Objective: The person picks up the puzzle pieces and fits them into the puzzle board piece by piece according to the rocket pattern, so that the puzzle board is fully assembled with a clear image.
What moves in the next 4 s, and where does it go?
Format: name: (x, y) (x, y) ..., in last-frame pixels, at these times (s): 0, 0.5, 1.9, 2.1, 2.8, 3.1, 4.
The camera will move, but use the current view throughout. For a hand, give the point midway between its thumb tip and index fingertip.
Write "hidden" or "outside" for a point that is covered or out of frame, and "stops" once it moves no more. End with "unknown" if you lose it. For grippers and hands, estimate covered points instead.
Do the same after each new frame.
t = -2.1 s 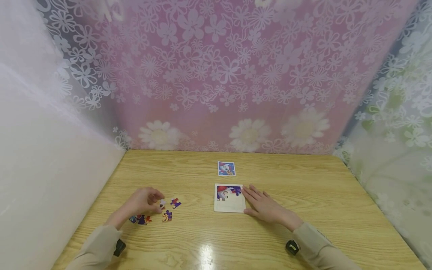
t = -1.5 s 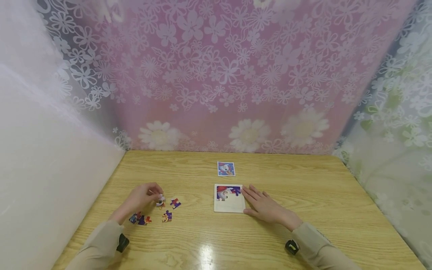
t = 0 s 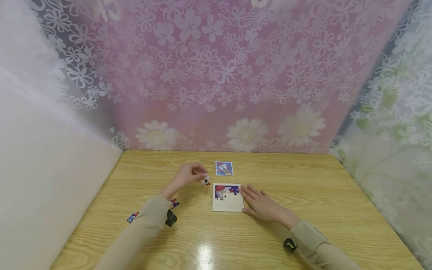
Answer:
white puzzle piece with dog face: (206, 180) (224, 189) (228, 196) stops
left hand: (211, 174) (229, 182) (232, 194) (231, 189) (215, 179) (202, 179) (180, 201)

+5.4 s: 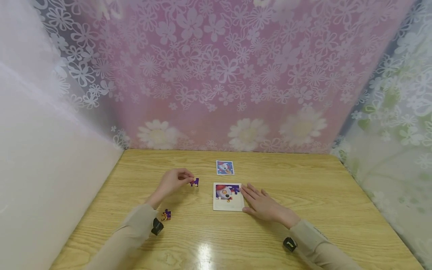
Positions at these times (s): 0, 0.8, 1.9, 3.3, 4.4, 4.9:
purple and red puzzle piece: (194, 182) (224, 182) (236, 194) stops
left hand: (198, 178) (228, 179) (239, 191) (243, 193) (206, 178) (176, 180)

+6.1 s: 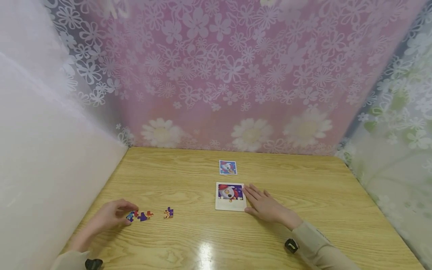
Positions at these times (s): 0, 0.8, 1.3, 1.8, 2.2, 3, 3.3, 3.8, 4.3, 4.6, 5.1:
blue and red corner puzzle piece: (132, 215) (130, 216) (135, 207) (152, 194) (170, 186) (208, 181) (218, 187) (223, 202) stops
left hand: (141, 216) (138, 216) (140, 202) (157, 188) (174, 180) (213, 175) (223, 181) (229, 195) stops

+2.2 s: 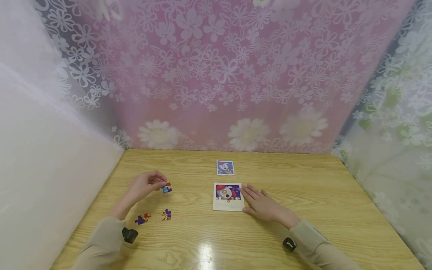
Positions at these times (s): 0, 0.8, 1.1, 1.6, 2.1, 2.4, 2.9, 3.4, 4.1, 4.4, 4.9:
blue and red corner puzzle piece: (167, 187) (205, 182) (215, 188) (220, 202) stops
left hand: (171, 182) (210, 176) (221, 182) (226, 196) (226, 199) (226, 199) (226, 198) (225, 194) (203, 188) (189, 186) (167, 190)

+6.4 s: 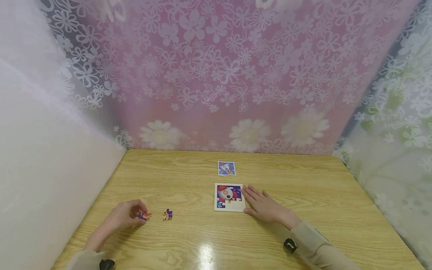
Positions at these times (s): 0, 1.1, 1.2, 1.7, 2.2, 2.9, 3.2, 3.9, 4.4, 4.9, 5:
purple and orange puzzle piece: (144, 216) (171, 192) (176, 191) (198, 185) (220, 189) (230, 204) stops
left hand: (151, 217) (176, 187) (181, 185) (204, 181) (225, 185) (235, 199) (235, 200) (234, 195) (218, 186) (195, 188) (191, 190)

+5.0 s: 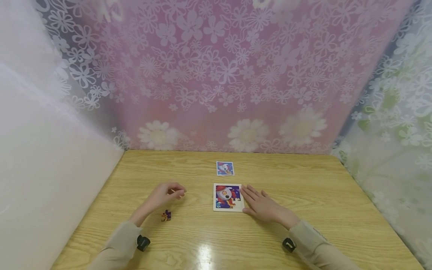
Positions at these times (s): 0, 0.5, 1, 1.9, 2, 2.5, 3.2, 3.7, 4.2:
purple and yellow corner puzzle piece: (166, 215) (166, 215) (166, 215) (183, 200) (186, 198) (207, 189) (233, 195) (236, 203) (236, 204)
left hand: (190, 191) (174, 208) (172, 215) (187, 193) (191, 192) (211, 183) (239, 189) (243, 196) (242, 199)

